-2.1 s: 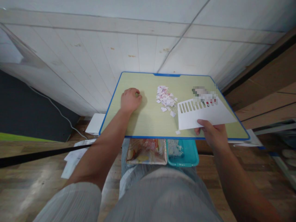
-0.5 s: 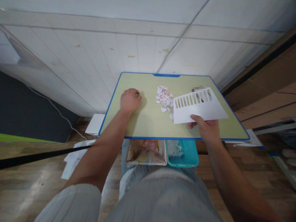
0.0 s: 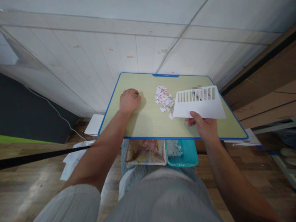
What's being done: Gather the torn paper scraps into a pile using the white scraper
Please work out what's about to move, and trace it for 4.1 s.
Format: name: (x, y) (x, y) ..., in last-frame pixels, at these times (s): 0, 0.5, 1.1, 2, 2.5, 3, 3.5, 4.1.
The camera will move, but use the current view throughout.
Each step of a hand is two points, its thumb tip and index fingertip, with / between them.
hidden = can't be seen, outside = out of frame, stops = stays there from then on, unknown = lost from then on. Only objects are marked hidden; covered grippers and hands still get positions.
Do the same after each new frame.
white slotted plastic scraper: (199, 104) (196, 104) (199, 107) (203, 110) (200, 117) (203, 109) (201, 113) (199, 114)
right hand: (186, 110)/(190, 117) (185, 111)/(189, 117) (188, 114)/(193, 120) (192, 119)/(197, 125) (193, 123)/(199, 127) (190, 117)/(195, 124) (192, 120)/(196, 126) (189, 121)/(195, 125)

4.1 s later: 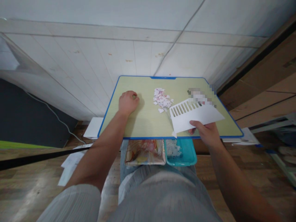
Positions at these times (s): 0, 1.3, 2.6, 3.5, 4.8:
white slotted plastic scraper: (196, 114) (193, 104) (190, 103) (188, 105) (186, 109)
left hand: (135, 98)/(137, 96) (135, 98)/(136, 97) (130, 108)/(128, 105) (130, 108)/(128, 105) (140, 92)/(138, 89)
right hand: (187, 121)/(192, 125) (184, 111)/(186, 113) (184, 105)/(184, 103) (184, 105)/(185, 103) (179, 118)/(183, 120)

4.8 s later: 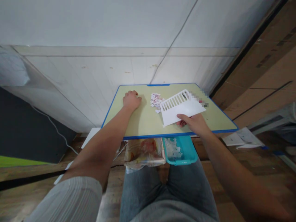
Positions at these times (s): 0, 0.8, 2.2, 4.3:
white slotted plastic scraper: (180, 108) (190, 107) (191, 110) hidden
right hand: (176, 116)/(180, 119) (183, 111)/(189, 118) (184, 117)/(189, 120) unknown

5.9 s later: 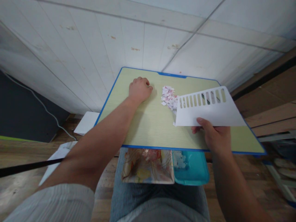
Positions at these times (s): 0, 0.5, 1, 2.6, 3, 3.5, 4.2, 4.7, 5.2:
white slotted plastic scraper: (209, 109) (211, 110) hidden (221, 116) (213, 116) (210, 115) (214, 117) (214, 123) (224, 117)
left hand: (148, 87)/(149, 86) (149, 88)/(150, 86) (152, 88)/(153, 83) (174, 126)/(180, 100) (174, 128)/(181, 102) (173, 125)/(179, 100) (167, 91)/(163, 81) (158, 85)/(152, 78) (152, 82)/(147, 77)

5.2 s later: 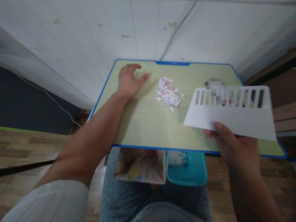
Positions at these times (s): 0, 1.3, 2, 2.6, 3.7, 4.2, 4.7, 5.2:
white slotted plastic scraper: (230, 113) (186, 122) (184, 123) (227, 105) (188, 122) (186, 120) (188, 124) (213, 165)
left hand: (148, 75)/(142, 69) (149, 72)/(145, 63) (148, 74)/(146, 68) (145, 75)/(144, 71) (147, 79)/(144, 70) (148, 79)/(145, 72) (148, 80)/(145, 72) (146, 80)/(146, 74)
right hand: (211, 123)/(215, 126) (171, 136)/(180, 147) (174, 137)/(180, 147) (204, 113)/(209, 119) (177, 135)/(183, 148) (175, 135)/(182, 146) (176, 138)/(183, 149) (184, 160)/(180, 161)

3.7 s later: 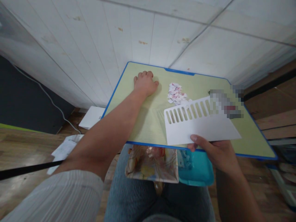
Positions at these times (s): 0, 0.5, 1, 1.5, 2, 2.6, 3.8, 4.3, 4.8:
white slotted plastic scraper: (199, 122) (197, 120) (199, 124) (225, 161) (216, 188) (207, 206) (205, 80) (184, 72) (204, 75)
pile of torn paper scraps: (177, 95) (177, 95) (177, 95) (177, 95) (177, 95) (177, 95) (177, 95) (173, 101) (176, 99)
left hand: (157, 82)/(154, 74) (158, 82)/(154, 76) (157, 83)/(154, 76) (156, 83)/(155, 78) (163, 80)/(156, 76) (164, 79)/(156, 77) (153, 82)/(150, 79) stops
right hand: (189, 134)/(193, 146) (187, 134)/(192, 145) (188, 137)/(193, 148) (195, 158)/(192, 159) (200, 177)/(187, 165) (201, 186)/(188, 170) (204, 84)/(200, 90) (183, 79)/(179, 86) (191, 84)/(190, 92)

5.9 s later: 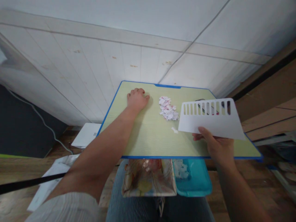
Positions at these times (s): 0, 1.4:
white slotted plastic scraper: (210, 119) (204, 123)

